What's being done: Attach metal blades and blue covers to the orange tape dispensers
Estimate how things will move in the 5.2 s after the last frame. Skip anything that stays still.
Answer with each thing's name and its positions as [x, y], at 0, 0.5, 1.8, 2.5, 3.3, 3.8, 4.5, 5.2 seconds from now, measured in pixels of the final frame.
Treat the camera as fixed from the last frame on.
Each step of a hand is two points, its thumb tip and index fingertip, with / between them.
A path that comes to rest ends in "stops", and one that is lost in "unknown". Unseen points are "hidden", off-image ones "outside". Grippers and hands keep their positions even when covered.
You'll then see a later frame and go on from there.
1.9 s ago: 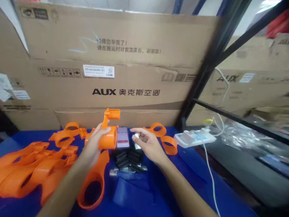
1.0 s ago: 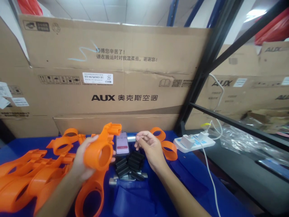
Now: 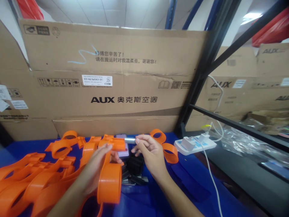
orange tape dispenser: [110, 172] [110, 172] hidden [120, 177] [123, 177] [121, 176] [119, 178] [118, 172]
metal blade: [130, 140] [127, 143] [132, 139] [131, 140] [130, 140] [127, 140] [122, 143] hidden
left hand: [114, 144]/[116, 155] [112, 142]/[119, 142] unknown
right hand: [136, 139]/[137, 137] [131, 145]/[130, 144] [134, 140]/[137, 142] [135, 141]/[137, 142] [138, 138]/[136, 140] [135, 143]/[133, 144] [132, 146]/[127, 148] [133, 166]/[135, 162]

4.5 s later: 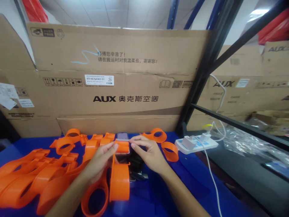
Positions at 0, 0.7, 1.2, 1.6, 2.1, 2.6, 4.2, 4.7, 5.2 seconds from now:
orange tape dispenser: [120, 172] [118, 168] [121, 170] [124, 176] [121, 175] [108, 165] [112, 169] [111, 177] [114, 177]
black plastic clip: hidden hidden [136, 144] [124, 145] [123, 143] [115, 137] [118, 140] [115, 143] [117, 144]
small blue side cap: hidden hidden hidden hidden hidden hidden hidden [135, 144] [130, 143]
left hand: [119, 144]/[123, 141] [116, 140]/[120, 139] [118, 142]/[122, 139] [123, 147]/[124, 142] [120, 145]/[122, 142] [110, 139]/[117, 141] [115, 140]/[117, 147] [120, 147]/[120, 144] [123, 148]/[122, 144]
right hand: [132, 143]/[128, 145] [134, 163]/[135, 159] [134, 146]/[133, 144] [131, 149]/[126, 144] [131, 147]/[127, 140] [136, 175]/[137, 174] [142, 148]/[141, 144] [133, 144]/[130, 141] [131, 145]/[126, 138]

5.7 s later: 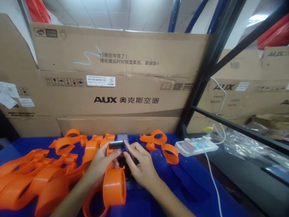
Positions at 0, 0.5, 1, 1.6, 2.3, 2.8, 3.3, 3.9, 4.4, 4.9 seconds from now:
orange tape dispenser: [115, 179] [116, 179] [120, 185] [129, 187] [120, 188] [110, 173] [110, 173] [124, 171] [123, 176] [121, 162]
small blue side cap: [126, 145] [124, 145] [124, 149] [127, 153] [122, 153] [107, 140] [106, 140] [115, 143] [116, 147] [111, 142]
long blue plastic cover: hidden hidden hidden hidden hidden hidden [136, 180] [136, 149] [140, 147] [133, 143]
left hand: [121, 149]/[121, 145] [121, 147]/[121, 145] [125, 151]/[129, 150] [127, 160]/[131, 159] [122, 148]/[128, 153] [108, 136]/[119, 141] [108, 135]/[119, 141] [114, 142]/[122, 145] [115, 144]/[126, 147] [110, 139]/[118, 136]
right hand: [127, 153]/[123, 139] [130, 155]/[125, 136] [132, 148]/[128, 136] [132, 148]/[128, 140] [128, 148]/[129, 144] unknown

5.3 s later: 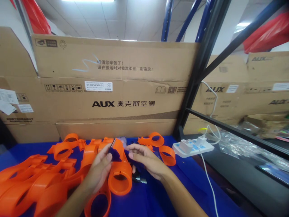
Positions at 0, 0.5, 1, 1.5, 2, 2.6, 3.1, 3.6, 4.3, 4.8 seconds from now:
orange tape dispenser: [120, 170] [124, 156] [125, 157] [121, 153] [119, 146] [118, 146] [123, 164] [127, 145] [134, 139] [129, 143]
black plastic clip: hidden hidden hidden hidden hidden hidden [109, 141] [116, 126] [131, 125] [127, 128]
small blue side cap: [114, 154] [112, 146] [113, 147] [110, 155] hidden hidden hidden hidden hidden hidden
long blue plastic cover: [130, 156] [129, 144] [128, 145] [128, 148] [122, 155] [123, 153] [121, 145] [123, 136] [129, 130] [124, 135]
orange tape dispenser: [91, 150] [91, 150] [91, 150] [91, 150] [91, 150] [91, 150] [91, 150] [91, 150] [91, 150] [97, 140]
left hand: [112, 151]/[114, 140] [113, 147]/[113, 142] [115, 149]/[114, 143] [113, 155]/[110, 138] [116, 154]/[108, 142] [115, 151]/[108, 138] [118, 153]/[116, 142] [112, 149]/[109, 137] [102, 150]/[104, 140] [102, 144]/[103, 132]
right hand: [130, 150]/[127, 148] [132, 154]/[129, 140] [131, 154]/[128, 142] [130, 160]/[128, 139] [129, 157]/[124, 144] [128, 159]/[127, 140] [131, 148]/[125, 157] [134, 143]/[131, 134] [141, 135]/[139, 130] [135, 139]/[134, 134]

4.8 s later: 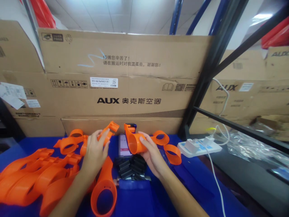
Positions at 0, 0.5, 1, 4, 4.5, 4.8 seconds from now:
orange tape dispenser: [135, 140] [113, 145] [89, 148] stops
orange tape dispenser: [102, 136] [106, 125] [108, 128] hidden [124, 170] [128, 174]
metal blade: hidden hidden hidden [137, 168] [142, 139] [142, 139]
right hand: [141, 136]/[140, 131] [114, 133]/[115, 136] [117, 137]/[119, 136] [144, 166]/[143, 169] [145, 142]/[144, 142] [144, 141]/[143, 141]

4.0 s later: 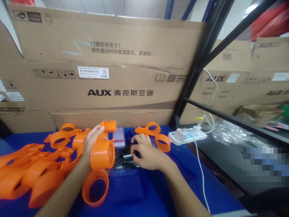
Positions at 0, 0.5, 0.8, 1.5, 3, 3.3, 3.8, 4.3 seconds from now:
orange tape dispenser: hidden [114, 158] [117, 161] [116, 160] [118, 157] [117, 157] [114, 153] [121, 159]
metal blade: [128, 157] [133, 129] [133, 130] [133, 130] [122, 130] [120, 129] [116, 126] [120, 130]
black plastic clip: hidden hidden hidden hidden hidden hidden [132, 150] [132, 134]
right hand: [136, 155]/[134, 157] [136, 131]/[135, 131] [135, 130]/[134, 131] [136, 131]/[135, 132] [130, 136]/[126, 132] [130, 135]/[125, 133] [131, 151]/[131, 147] [132, 136]/[131, 133]

